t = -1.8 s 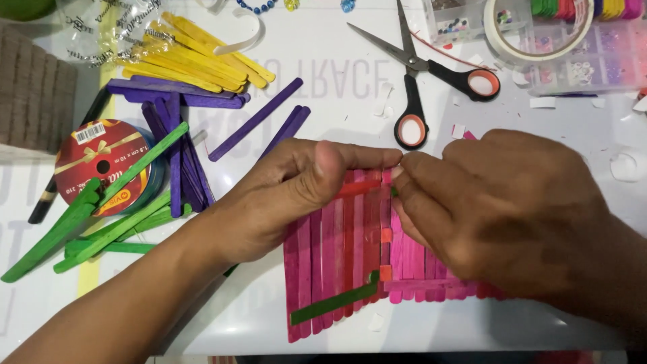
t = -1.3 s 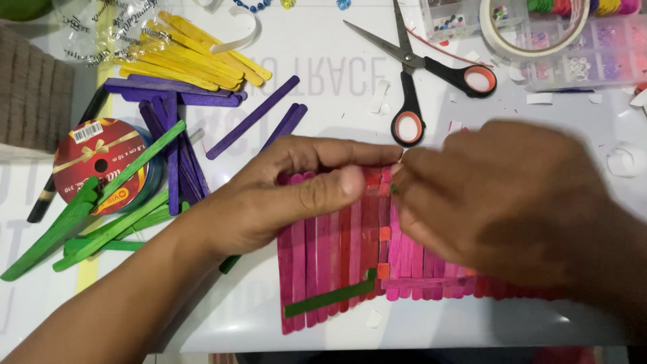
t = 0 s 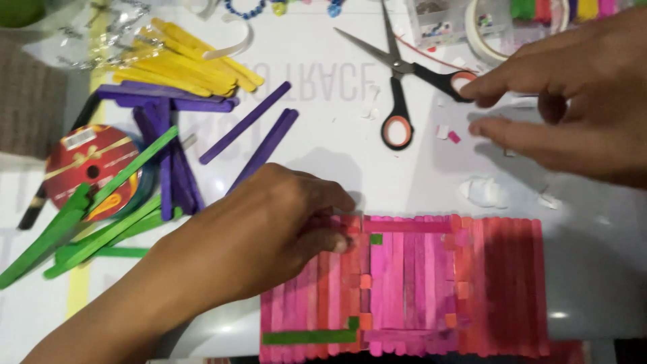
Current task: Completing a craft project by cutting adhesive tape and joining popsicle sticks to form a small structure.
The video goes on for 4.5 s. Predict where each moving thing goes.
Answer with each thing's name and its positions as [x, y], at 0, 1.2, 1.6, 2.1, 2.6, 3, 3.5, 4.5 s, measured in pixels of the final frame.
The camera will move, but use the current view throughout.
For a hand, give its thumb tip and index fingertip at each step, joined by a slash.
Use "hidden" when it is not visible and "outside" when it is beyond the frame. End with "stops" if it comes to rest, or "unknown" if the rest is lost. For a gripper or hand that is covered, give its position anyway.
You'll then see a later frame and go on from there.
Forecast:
pink and red popsicle stick panel: [406, 286] [415, 241] stops
small pink taped stick piece: [442, 132] [442, 132] [442, 132] [442, 132] [442, 132] [442, 132] [440, 128] [428, 126]
curled white tape backing: [481, 192] [483, 161] [423, 146] stops
left hand: [347, 240]/[349, 217] [332, 157]/[319, 135] [336, 161]/[323, 141] [350, 170]/[341, 158] [352, 203]/[361, 183] [356, 205]/[357, 178] [356, 189]/[354, 161] [432, 131]/[436, 120]
right hand: [474, 127]/[464, 98] [477, 129]/[467, 129] [481, 142]/[494, 151] [524, 118]/[528, 114] [502, 126]/[510, 130] [501, 114]/[494, 115] [455, 127]/[451, 132] [444, 129]/[428, 135]

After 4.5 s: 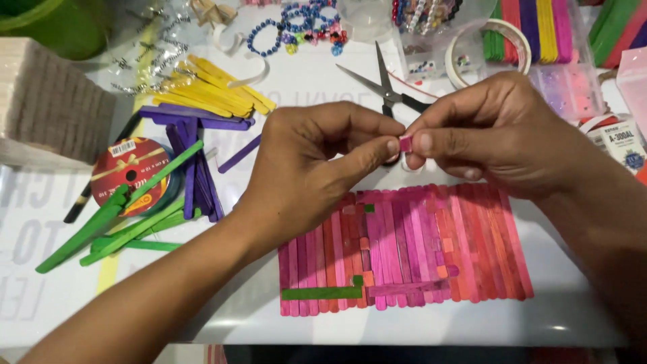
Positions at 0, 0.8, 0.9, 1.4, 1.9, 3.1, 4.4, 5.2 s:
black and orange scissors: [389, 97] [389, 97] [389, 97] [389, 97] [389, 97] [420, 95] [367, 132] [372, 137]
small pink taped stick piece: [405, 145] [380, 164] [380, 170] [386, 182] [350, 127] [342, 118] [330, 99] [338, 108]
left hand: [399, 146]/[404, 137] [370, 164]/[369, 170] [372, 169]/[372, 177] [376, 174]/[375, 185] [344, 127]/[346, 129] [338, 122]/[336, 127] [319, 110]/[326, 107] [330, 116]/[329, 122]
right hand: [415, 146]/[405, 151] [380, 162]/[379, 154] [379, 162]/[379, 161] [391, 164]/[391, 168] [413, 134]/[431, 106] [455, 140]/[448, 114] [387, 214]/[384, 147] [378, 207]/[392, 158]

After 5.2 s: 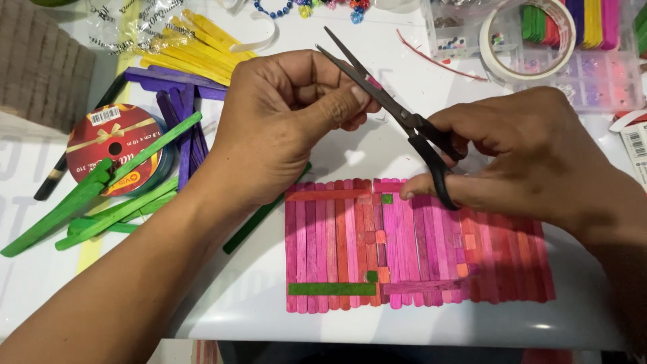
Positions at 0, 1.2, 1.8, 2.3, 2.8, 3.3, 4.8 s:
black and orange scissors: [409, 120] [439, 102] [424, 92] stops
small pink taped stick piece: [372, 83] [389, 120] [394, 123] [414, 141] [421, 145] [418, 159] [415, 156]
left hand: [367, 92]/[364, 99] [385, 124]/[389, 121] [389, 125]/[387, 126] [409, 139]/[406, 134] [417, 153]/[423, 144] [415, 158]/[422, 153] [409, 155]/[419, 160]
right hand: [405, 200]/[426, 146] [453, 163]/[461, 112] [452, 142]/[462, 124] [424, 160]/[411, 142] [419, 147]/[430, 143] [416, 149]/[426, 156] [422, 155]/[426, 160]

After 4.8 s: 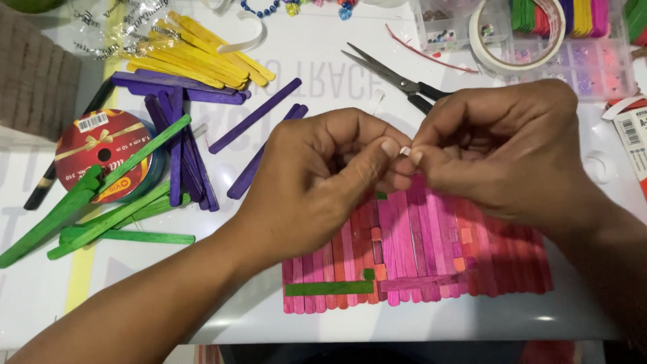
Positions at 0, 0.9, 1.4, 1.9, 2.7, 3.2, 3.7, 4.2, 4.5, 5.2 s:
small pink taped stick piece: [403, 152] [403, 171] [406, 170] [413, 168] [408, 179] [413, 187] [418, 195] [410, 195] [404, 202] [400, 173]
small white tape backing strip: hidden hidden hidden hidden hidden hidden [419, 194] [415, 200] [413, 211] [439, 198]
left hand: [396, 151]/[408, 156] [394, 167]/[388, 175] [398, 159]/[402, 181] [414, 182]/[416, 160] [409, 188]/[410, 176] [409, 203]/[411, 199] [419, 202]/[420, 190] [413, 205]/[412, 189] [408, 207]/[407, 194] [403, 180]/[403, 169]
right hand: [412, 151]/[415, 156] [406, 164]/[424, 176] [409, 166]/[412, 162] [419, 170]/[418, 162] [408, 181]/[423, 171] [400, 184]/[423, 183] [408, 200]/[434, 185] [406, 222]/[433, 196] [413, 230]/[440, 209] [439, 110]/[445, 116]

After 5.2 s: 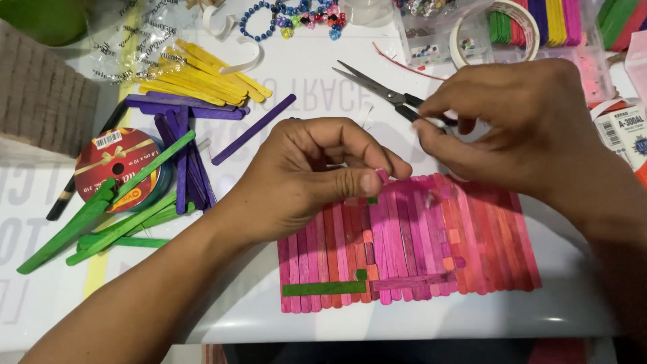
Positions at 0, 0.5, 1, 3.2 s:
small pink taped stick piece: [382, 176] [391, 173] [404, 178] hidden
left hand: [385, 182]/[386, 173] [387, 179]/[386, 175] [391, 184]/[394, 166] [346, 189]/[334, 218]
right hand: [421, 118]/[427, 123] [395, 165]/[393, 154] [398, 179]/[406, 159] [428, 205]/[458, 209]

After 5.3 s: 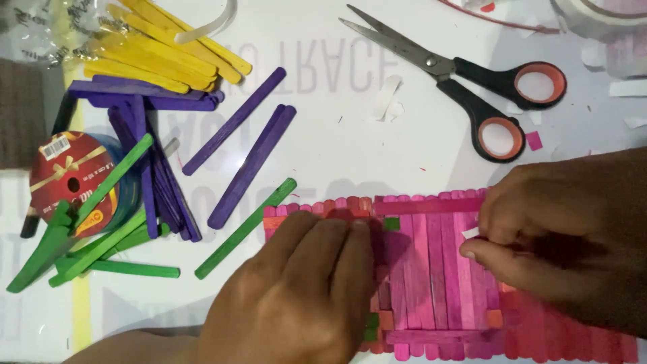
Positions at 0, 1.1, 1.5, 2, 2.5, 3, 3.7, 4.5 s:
left hand: [362, 233]/[353, 241] [317, 257]/[323, 274] [346, 251]/[333, 265] [338, 253]/[338, 265] [332, 248]/[344, 268] [330, 250]/[341, 276] [244, 151]/[266, 129] [355, 246]/[343, 251]
right hand: [460, 244]/[510, 258] [472, 234]/[511, 246] [461, 245]/[518, 260] [461, 247]/[515, 264] [466, 247]/[510, 260] [467, 244]/[504, 261] [534, 197]/[545, 218] [515, 198]/[542, 206]

